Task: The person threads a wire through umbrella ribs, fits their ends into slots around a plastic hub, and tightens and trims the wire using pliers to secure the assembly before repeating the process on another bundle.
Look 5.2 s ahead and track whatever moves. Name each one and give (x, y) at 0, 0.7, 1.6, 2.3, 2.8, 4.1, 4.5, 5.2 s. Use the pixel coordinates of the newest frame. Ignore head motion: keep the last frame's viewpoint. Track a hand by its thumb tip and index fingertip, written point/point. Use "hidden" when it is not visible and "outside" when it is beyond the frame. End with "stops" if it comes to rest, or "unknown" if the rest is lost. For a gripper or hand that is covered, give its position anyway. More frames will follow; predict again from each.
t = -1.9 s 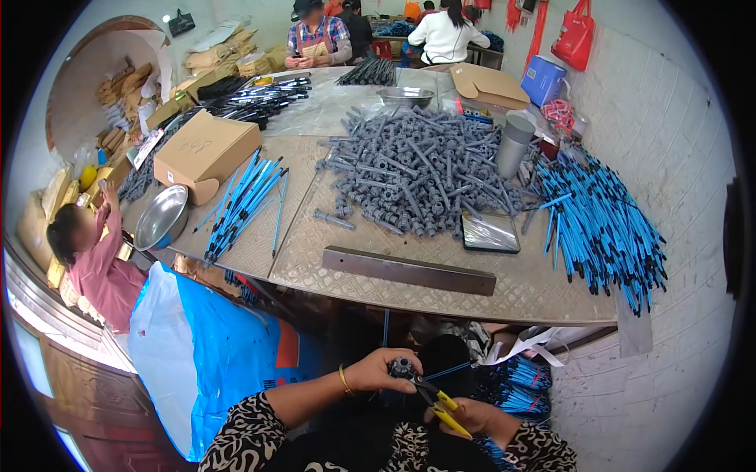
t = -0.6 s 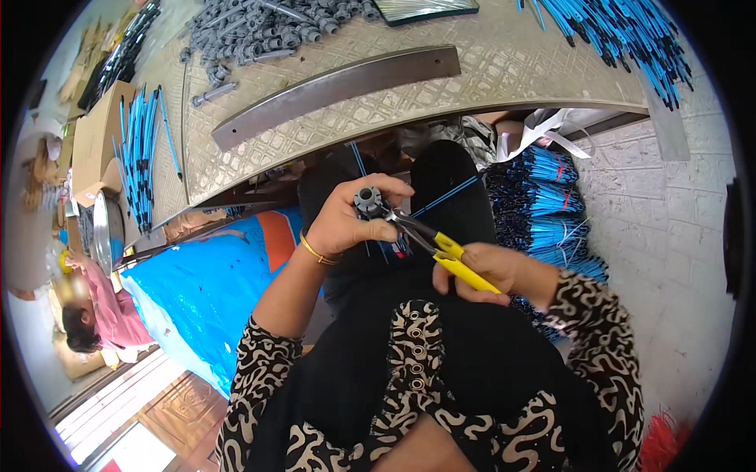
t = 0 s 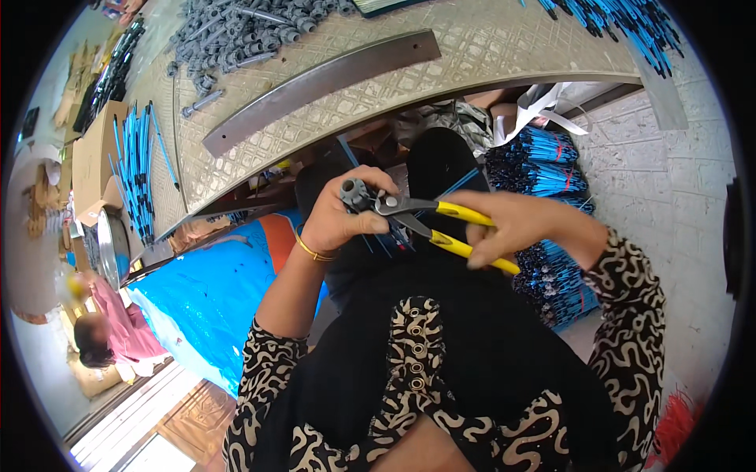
yellow-handled pliers: (439, 223) (441, 232) (442, 209) (436, 194) (406, 193) (522, 42) stops
wired bundle of blue umbrella ribs with gray runner: (374, 216) (379, 219) (378, 221) (380, 217) (358, 219) (368, 235) (346, 289) (311, 270)
left hand: (389, 233)/(391, 193) (396, 245)/(402, 197) (400, 233)/(398, 206) (402, 210)/(392, 190) (362, 209)/(359, 160) (282, 212)/(295, 208) (291, 262)/(302, 259) (290, 248)/(295, 254)
right hand: (477, 260)/(439, 236) (468, 237)/(470, 265) (463, 234)/(464, 232) (454, 223)/(461, 210) (432, 227)/(440, 207) (341, 246)/(318, 213) (375, 300)/(339, 276) (364, 271)/(319, 209)

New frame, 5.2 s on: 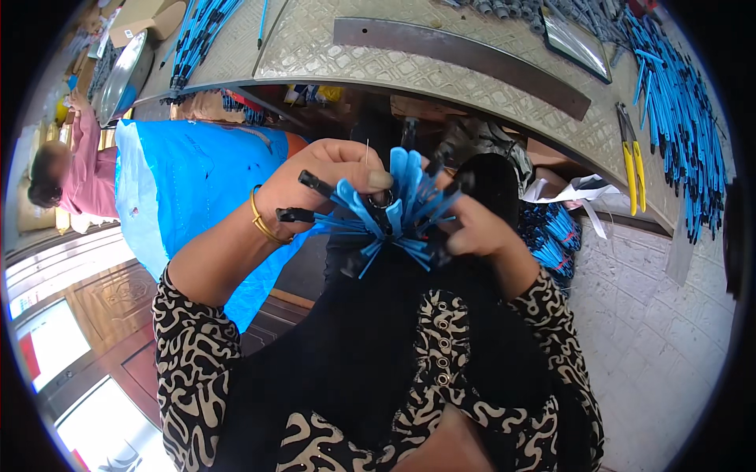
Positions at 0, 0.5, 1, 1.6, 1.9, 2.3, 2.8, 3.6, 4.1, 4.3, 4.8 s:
wired bundle of blue umbrella ribs with gray runner: (384, 212) (411, 223) (417, 228) (422, 259) (431, 249) (431, 237) (439, 234) (423, 229) stops
gray slotted plastic hub: hidden hidden hidden hidden hidden hidden outside (419, 172) (419, 203) (418, 209) (424, 219)
left hand: (382, 177)/(381, 188) (423, 195)/(415, 207) (423, 201)/(421, 208) (406, 262)/(416, 248) (414, 256)/(437, 240) (435, 229)/(457, 216) outside (410, 186)/(426, 169) (409, 206)/(422, 197) (408, 211)/(423, 201) (413, 219)/(425, 212)
right hand: (451, 244)/(408, 158) (404, 243)/(391, 191) (402, 249)/(404, 230) (416, 269)/(427, 248) (415, 260)/(420, 240) (420, 249)/(421, 237) (434, 251)/(433, 240) (424, 248)/(425, 231) (410, 246)/(405, 224) (408, 248)/(400, 221) (413, 249)/(399, 220)

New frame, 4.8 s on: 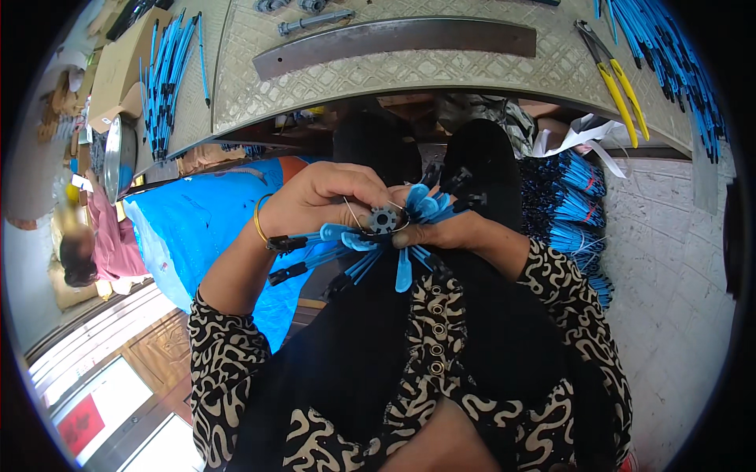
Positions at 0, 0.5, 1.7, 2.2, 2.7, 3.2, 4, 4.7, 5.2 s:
wired bundle of blue umbrella ribs with gray runner: (390, 231) (392, 242) (404, 254) (414, 273) (371, 128) (347, 149) (369, 165) (364, 155) (373, 152)
gray slotted plastic hub: (383, 221) (385, 227) (399, 247) (414, 271) (367, 128) (345, 149) (350, 166) (349, 150) (357, 154)
left hand: (370, 225)/(384, 213) (372, 259)/(380, 214) (386, 273)/(379, 230) (394, 281)/(428, 201) (373, 195)/(300, 127) (352, 162)/(333, 131) (372, 168)/(361, 153) (372, 157)/(351, 114) (377, 166)/(362, 130)
right hand: (393, 248)/(378, 222) (395, 253)/(385, 225) (414, 250)/(396, 225) (415, 274)/(384, 246) (370, 148)/(372, 125) (349, 186)/(354, 140) (404, 225)/(384, 165) (405, 162)/(347, 129) (391, 167)/(381, 146)

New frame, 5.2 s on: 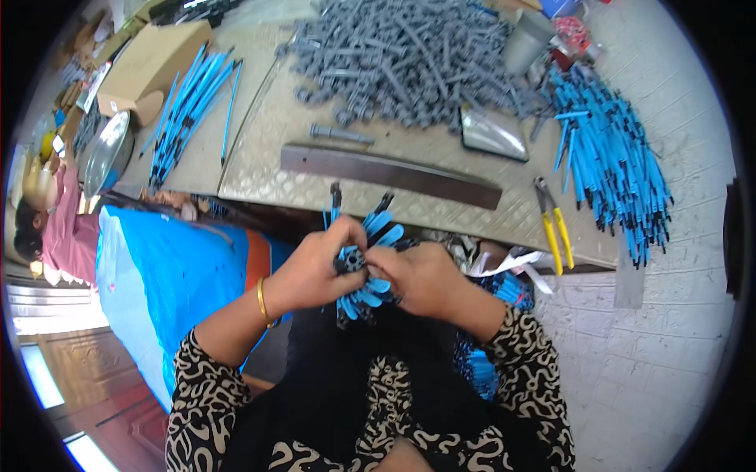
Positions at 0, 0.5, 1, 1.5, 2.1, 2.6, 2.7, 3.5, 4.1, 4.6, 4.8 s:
yellow-handled pliers: (553, 222) (553, 222) (549, 214) (417, 271) (412, 269) (414, 321) (414, 308) (411, 285) (404, 294) (399, 302) (401, 307)
wired bundle of blue umbrella ribs with gray runner: (363, 262) (370, 256) (372, 268) (343, 268) (346, 270) (360, 276) (361, 262) (353, 258) (348, 267) (348, 270) (355, 269)
gray slotted plastic hub: (350, 260) (354, 252) (350, 262) (332, 268) (334, 270) (351, 270) (352, 259) (338, 253) (341, 263) (340, 268) (349, 265)
left hand: (362, 273)/(359, 242) (374, 273)/(365, 254) (377, 288)/(366, 273) (360, 301)/(367, 267) (363, 310)/(371, 266) (367, 305)/(376, 276) (370, 296)/(374, 269) (360, 293)/(372, 257) (360, 306)/(368, 269) (360, 312)/(368, 274) (367, 306)/(378, 270)
right hand: (374, 277)/(372, 260) (381, 260)/(383, 257) (549, 228)/(558, 226) (444, 290)/(438, 271) (443, 277)/(434, 262) (410, 336)/(393, 337) (419, 335)/(401, 309) (429, 311)/(417, 261) (416, 337)/(398, 295) (420, 331)/(406, 297) (418, 327)/(403, 323)

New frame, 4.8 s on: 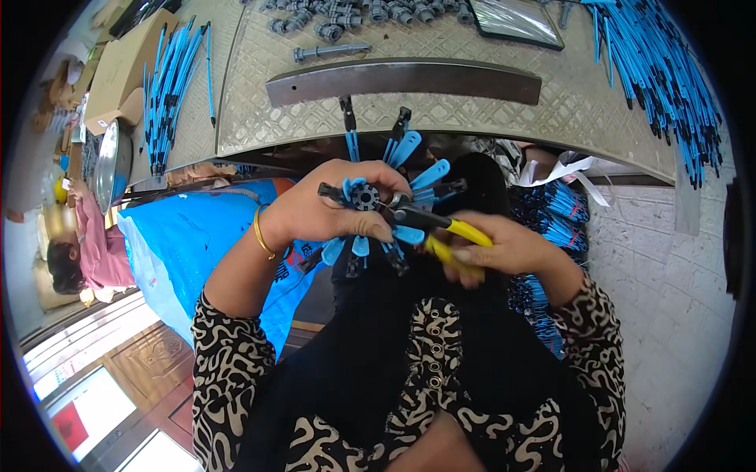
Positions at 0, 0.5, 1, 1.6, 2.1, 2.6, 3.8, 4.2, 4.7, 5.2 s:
yellow-handled pliers: (439, 236) (446, 238) (450, 250) (450, 220) (459, 212) (616, 110) (623, 124) (600, 93) (604, 109) (604, 109)
wired bundle of blue umbrella ribs with gray runner: (372, 201) (375, 208) (379, 221) (371, 197) (379, 199) (202, 80) (201, 59) (181, 79) (176, 86) (176, 86)
gray slotted plastic hub: (365, 197) (366, 206) (372, 218) (364, 191) (370, 200) hidden hidden hidden hidden hidden
loose bunch of blue umbrella ribs: hidden hidden hidden hidden hidden hidden hidden (624, 64) (613, 31) (637, 60)
left hand: (393, 244)/(402, 197) (394, 254)/(408, 204) (393, 269)/(411, 219) (400, 227)/(396, 199) (396, 240)/(409, 200) (184, 18)/(184, 1) (211, 82)/(192, 69) (182, 118)/(162, 93) (163, 107)/(131, 91) (346, 58)/(343, 24)
right hand: (461, 259)/(445, 254) (471, 245)/(471, 262) (474, 259)/(460, 270) (463, 246)/(469, 236) (490, 240)/(501, 217) (621, 139)/(627, 127) (618, 145)/(626, 136) (604, 117)/(613, 110) (637, 86)/(645, 90) (652, 95)/(653, 110)

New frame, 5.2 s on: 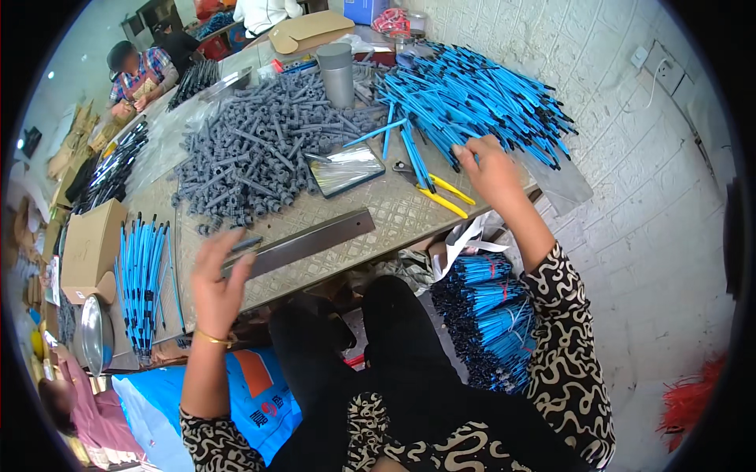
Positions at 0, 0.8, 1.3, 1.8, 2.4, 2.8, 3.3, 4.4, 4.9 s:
loose bunch of blue umbrella ribs: (435, 132) (295, 222) (313, 227) (262, 313) (257, 236) (275, 257) (271, 305) (268, 263) (268, 313)
left hand: (242, 257)/(233, 236) (247, 214)/(259, 195) (238, 234)/(264, 227) (228, 306)/(250, 274) (231, 196)/(226, 192) (227, 228)/(225, 227) (229, 312)/(231, 274) (219, 247)/(222, 234) (243, 325)/(261, 301)
right hand: (459, 148)/(471, 155) (389, 263)/(395, 261) (403, 249)/(378, 227) (431, 123)/(437, 119) (387, 287)/(390, 281) (409, 274)/(409, 266) (427, 157)/(420, 144) (383, 286)/(383, 269) (410, 138)/(418, 139)

